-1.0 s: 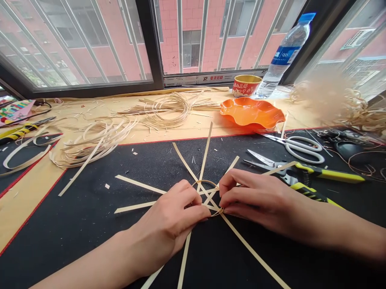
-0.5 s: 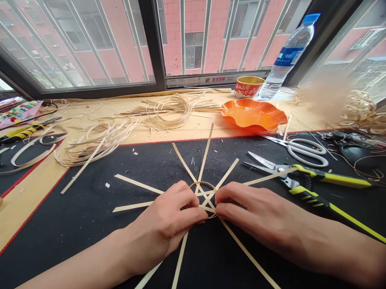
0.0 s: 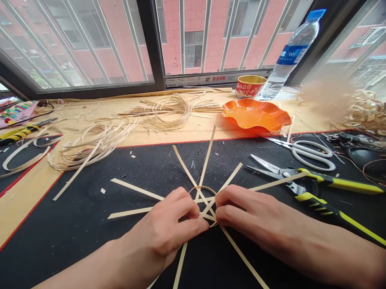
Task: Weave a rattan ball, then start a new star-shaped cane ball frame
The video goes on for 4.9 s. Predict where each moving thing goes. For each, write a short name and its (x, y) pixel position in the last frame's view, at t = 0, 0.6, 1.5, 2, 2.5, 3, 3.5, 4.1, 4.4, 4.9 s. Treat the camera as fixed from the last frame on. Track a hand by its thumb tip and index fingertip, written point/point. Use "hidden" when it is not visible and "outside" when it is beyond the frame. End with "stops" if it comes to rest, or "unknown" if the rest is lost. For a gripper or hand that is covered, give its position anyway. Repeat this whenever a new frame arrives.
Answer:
left hand: (189, 221)/(210, 236) (188, 221)/(211, 234) (191, 220)/(209, 232) (190, 220)/(210, 235) (186, 219)/(211, 231) (191, 219)/(214, 225) (193, 217)/(207, 226) (194, 215)/(204, 222) (192, 219)/(207, 227) (194, 212)/(198, 223)
right hand: (235, 222)/(222, 235) (239, 222)/(231, 231) (229, 220)/(213, 226) (230, 221)/(217, 227) (237, 218)/(221, 222) (235, 218)/(217, 220) (229, 214)/(217, 214) (229, 210)/(231, 223) (228, 210)/(226, 219) (227, 214)/(226, 216)

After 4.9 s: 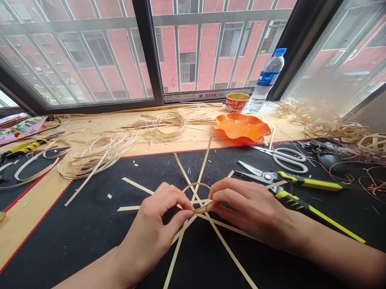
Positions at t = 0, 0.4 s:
right hand: (216, 207)/(215, 209) (211, 212)/(208, 202)

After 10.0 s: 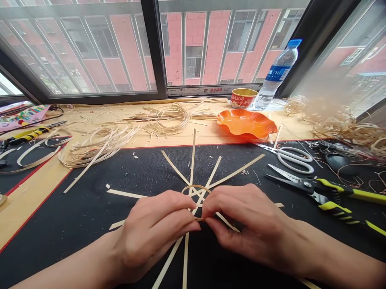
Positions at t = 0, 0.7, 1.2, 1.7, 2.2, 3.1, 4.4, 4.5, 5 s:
thin bendable cane strip: (197, 202) (199, 204) (200, 204) (201, 198) (201, 195) (199, 197) stops
left hand: (197, 228)/(200, 228) (193, 224)/(200, 233) (195, 224)/(202, 229) (198, 231)/(210, 203) (189, 212)/(202, 218) (182, 212)/(203, 214) (184, 211)/(201, 207) (183, 207)/(196, 210) (183, 207)/(191, 217)
right hand: (210, 217)/(206, 224) (221, 218)/(209, 228) (222, 221)/(212, 230) (224, 210)/(221, 227) (226, 206)/(216, 217) (218, 205)/(206, 217) (223, 208)/(218, 222) (224, 207)/(218, 220) (232, 213)/(213, 213)

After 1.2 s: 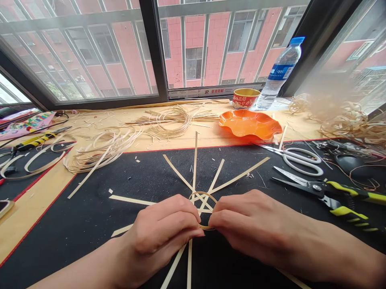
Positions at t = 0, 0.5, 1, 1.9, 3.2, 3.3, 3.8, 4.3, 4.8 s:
thin bendable cane strip: (203, 210) (204, 205) (204, 201) (201, 203) (201, 203) (201, 204) (201, 203) (198, 205) (198, 204)
left hand: (198, 232)/(206, 238) (201, 240)/(213, 211) (192, 220)/(205, 226) (185, 219)/(206, 222) (186, 218)/(204, 214) (185, 214)/(198, 218) (186, 213)/(194, 225) (183, 216)/(193, 228) (183, 214)/(195, 227)
right hand: (227, 229)/(216, 239) (227, 218)/(225, 235) (229, 213)/(219, 224) (222, 211)/(210, 224) (227, 215)/(222, 229) (228, 214)/(222, 227) (237, 221)/(216, 220) (224, 213)/(219, 229) (221, 215)/(216, 228)

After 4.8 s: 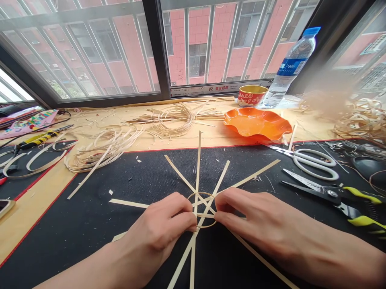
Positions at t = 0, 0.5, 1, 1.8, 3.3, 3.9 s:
thin bendable cane strip: (202, 210) (203, 210) (236, 164) (349, 104) hidden hidden
left hand: (185, 220)/(198, 235) (185, 220)/(200, 235) (179, 202)/(183, 166) (184, 211)/(193, 182) (189, 261)/(209, 241) (188, 265)/(201, 241)
right hand: (228, 223)/(221, 236) (230, 223)/(221, 232) (252, 156)/(241, 157) (344, 111)/(360, 98) (232, 126)/(220, 128) (194, 134)/(181, 140)

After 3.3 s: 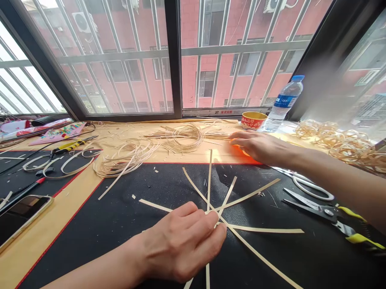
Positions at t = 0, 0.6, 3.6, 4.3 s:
left hand: (215, 238)/(226, 231) (214, 242)/(220, 233) (199, 217)/(208, 219) (199, 216)/(208, 219)
right hand: (240, 146)/(229, 147) (205, 150)/(194, 154) (262, 126)/(256, 133) (266, 125)/(265, 124)

